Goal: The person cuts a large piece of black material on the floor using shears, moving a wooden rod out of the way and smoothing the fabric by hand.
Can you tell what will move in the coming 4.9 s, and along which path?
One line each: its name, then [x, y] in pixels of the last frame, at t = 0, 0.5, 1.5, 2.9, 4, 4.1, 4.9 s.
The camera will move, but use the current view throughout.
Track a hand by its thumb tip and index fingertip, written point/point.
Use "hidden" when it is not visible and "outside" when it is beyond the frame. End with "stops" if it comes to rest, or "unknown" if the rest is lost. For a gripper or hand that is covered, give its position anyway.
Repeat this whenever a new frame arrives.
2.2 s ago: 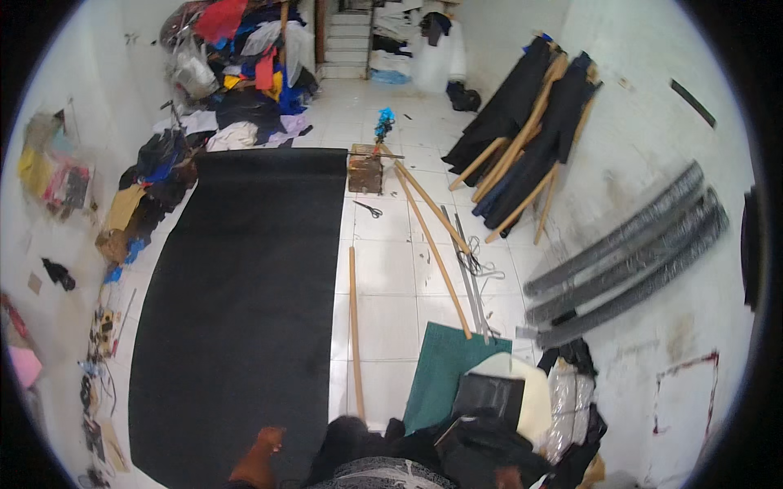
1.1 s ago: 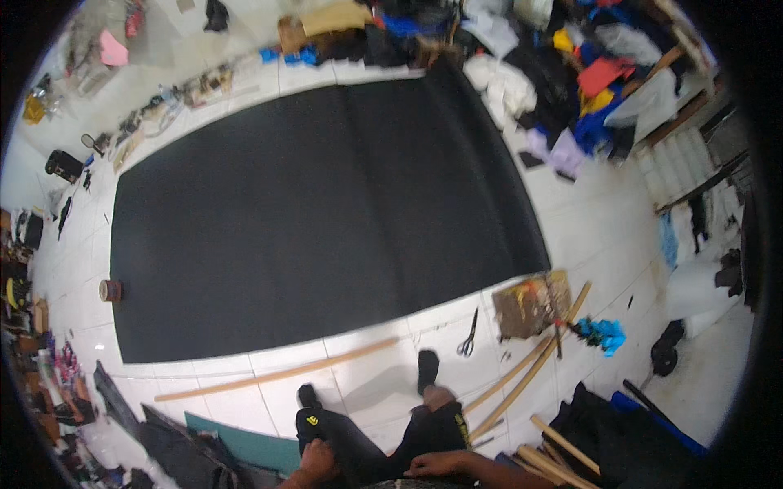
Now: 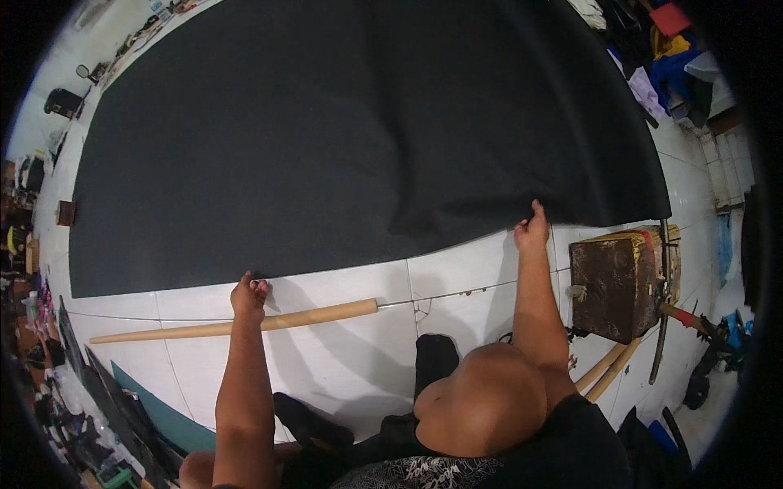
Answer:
large black fabric sheet: [373, 128] [362, 128] [356, 121] [256, 105] stops
long wooden rod: [232, 326] [232, 326] [232, 326] [207, 227] [193, 69] [165, 101] [179, 119]
left hand: [246, 273]/[251, 276] [217, 267]/[221, 274] [321, 273]/[314, 256] [255, 232]/[244, 243] unknown
right hand: [532, 201]/[534, 204] [570, 198]/[568, 185] [549, 221]/[567, 230] [374, 250]/[373, 221] [253, 81]/[256, 69] [243, 103]/[241, 90] [261, 133]/[257, 115]

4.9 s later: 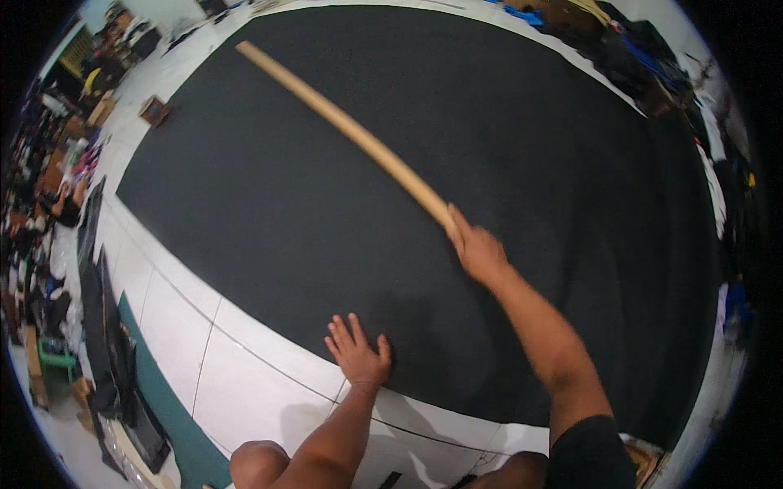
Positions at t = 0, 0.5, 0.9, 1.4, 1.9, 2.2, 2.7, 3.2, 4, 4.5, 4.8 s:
long wooden rod: [355, 132] [602, 251] [590, 267] [557, 301] [546, 282] [286, 356] [310, 421] stops
black shears: outside outside outside outside outside outside outside outside outside [529, 485] [527, 477]
left hand: [380, 338]/[349, 316] [386, 331]/[351, 309] [364, 355]/[345, 332] [386, 374]/[368, 343] [377, 365]/[360, 339] [321, 367]/[301, 363] [305, 392]/[273, 384] [487, 413]/[498, 401] [491, 414]/[499, 403] [495, 416]/[498, 409] [495, 415]/[497, 411]
right hand: [452, 233]/[454, 206] [579, 419]/[595, 403] [542, 431]/[562, 414] [524, 457]/[539, 441] [533, 448]/[552, 428] [445, 453]/[446, 432] [512, 466]/[520, 462] outside [476, 475]/[467, 480] [469, 461]/[462, 463] [467, 456]/[461, 458]

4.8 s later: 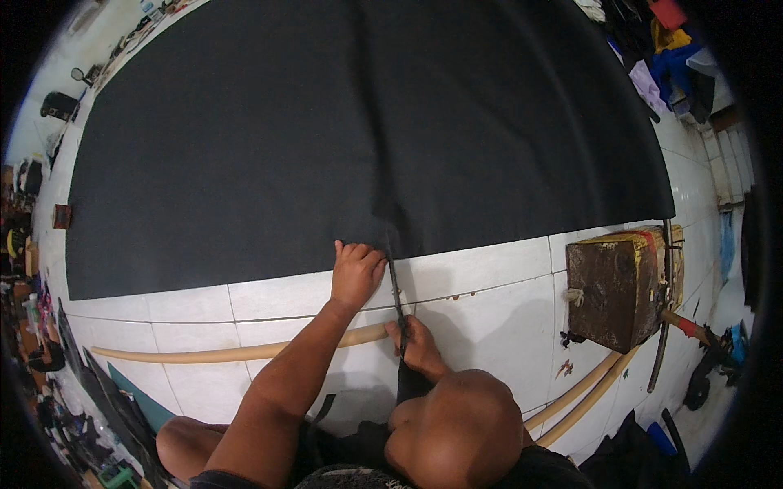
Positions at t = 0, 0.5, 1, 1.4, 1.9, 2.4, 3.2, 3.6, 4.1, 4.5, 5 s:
black shears: [398, 301] [394, 266] [390, 238] [387, 218] [377, 163] [363, 97] [357, 52] [351, 37] outside outside outside
left hand: [382, 264]/[381, 259] [382, 264]/[383, 259] [378, 274]/[381, 260] [374, 276]/[379, 260] [375, 280]/[381, 261] [377, 289]/[381, 266] [354, 147]/[337, 124] [359, 143]/[335, 116] [364, 162]/[337, 135] [356, 146]/[334, 129] [332, 19]/[318, 11]
right hand: [388, 324]/[394, 333] [384, 296]/[393, 306] [378, 263]/[388, 282] [376, 243]/[386, 265] [369, 192]/[380, 219] [355, 125]/[368, 150] [349, 73]/[357, 93] [352, 84]/[362, 104] [344, 40]/[356, 55] [338, 16]/[351, 30] [342, 21]/[351, 34]

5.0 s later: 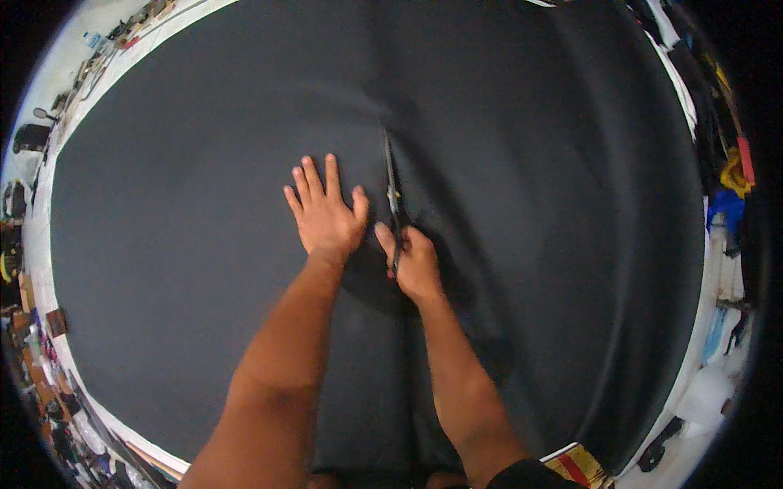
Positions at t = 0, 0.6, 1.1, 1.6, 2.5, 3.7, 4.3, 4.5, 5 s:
large black fabric sheet: [410, 238] [410, 238] [410, 238] [410, 238] [410, 238] [525, 268] [578, 259] [587, 263] [664, 214]
black shears: [394, 199] [372, 42] outside [519, 252] [497, 417] outside stops
left hand: [356, 188]/[328, 155] [358, 212]/[329, 178] [364, 226]/[336, 193] [363, 216]/[335, 182] [297, 457]/[288, 447] outside outside/[551, 479] [680, 440]/[669, 418] unknown
right hand: [378, 226]/[393, 250] [360, 56]/[373, 87] outside/[364, 18] [481, 289]/[509, 269] [480, 431]/[495, 421] [431, 468]/[444, 453] outside unknown

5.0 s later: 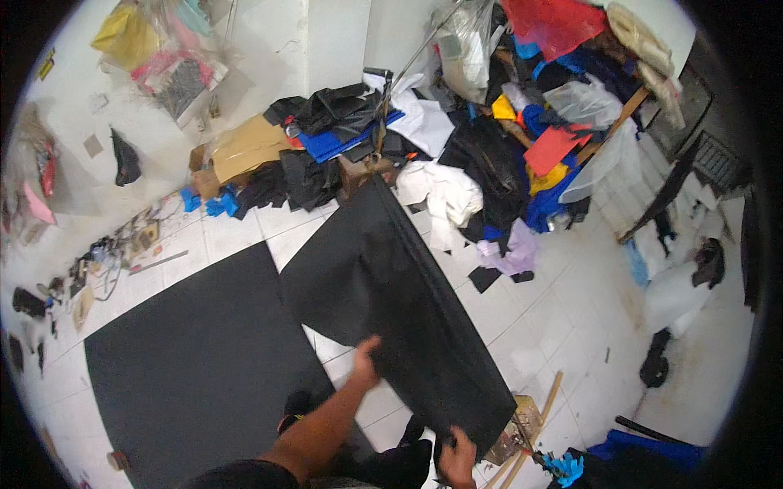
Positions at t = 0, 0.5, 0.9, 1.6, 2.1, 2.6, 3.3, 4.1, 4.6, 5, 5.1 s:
large black fabric sheet: [398, 300] [327, 360] [232, 393] [114, 410] [79, 422] [53, 422] hidden [129, 458] [125, 447] [135, 432] [135, 433]
left hand: [373, 342]/[381, 341] [236, 318]/[241, 318] [145, 351]/[147, 346] [79, 385]/[83, 388] [53, 378]/[55, 374] [37, 378]/[40, 372] unknown
right hand: [441, 441]/[447, 428] outside outside outside unknown

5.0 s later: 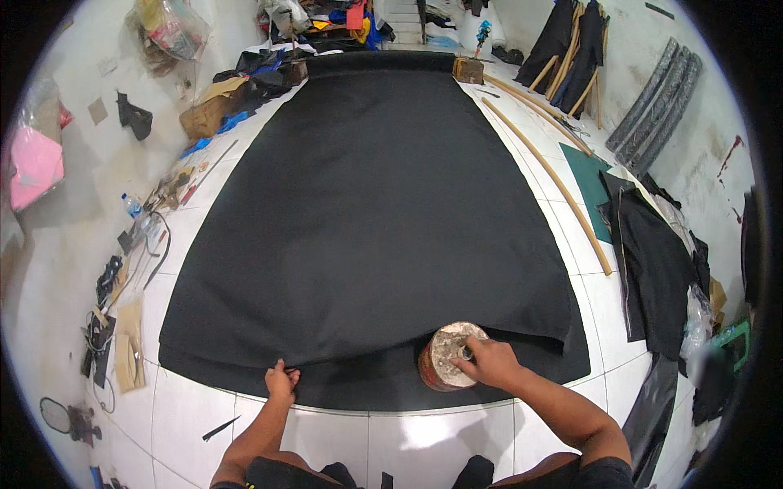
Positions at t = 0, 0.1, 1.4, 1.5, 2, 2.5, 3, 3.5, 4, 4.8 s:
large black fabric sheet: [373, 214] [374, 214] [419, 272] [424, 273] [429, 278] [424, 308] [393, 324] [356, 303] [385, 318] [451, 147]
concrete-filled can weight: [453, 357] [452, 356] [452, 452] [452, 452] [452, 452] [452, 452] [452, 452] [447, 450] [456, 366] [488, 346]
left hand: [280, 357]/[285, 363] [279, 358]/[283, 363] [264, 375]/[268, 378] [265, 375]/[271, 379] [268, 380]/[271, 393] [251, 392]/[249, 384] [269, 388]/[268, 395] [280, 387]/[273, 396] [274, 388]/[270, 399] [387, 455]/[355, 455]
right hand: [458, 363]/[470, 347] [459, 362]/[470, 348] [576, 358]/[573, 368] [583, 361]/[589, 370] [586, 365]/[587, 366] [587, 366]/[587, 367] [525, 390]/[528, 377] [468, 459]/[476, 444] [469, 375]/[479, 364] [609, 473]/[600, 478]

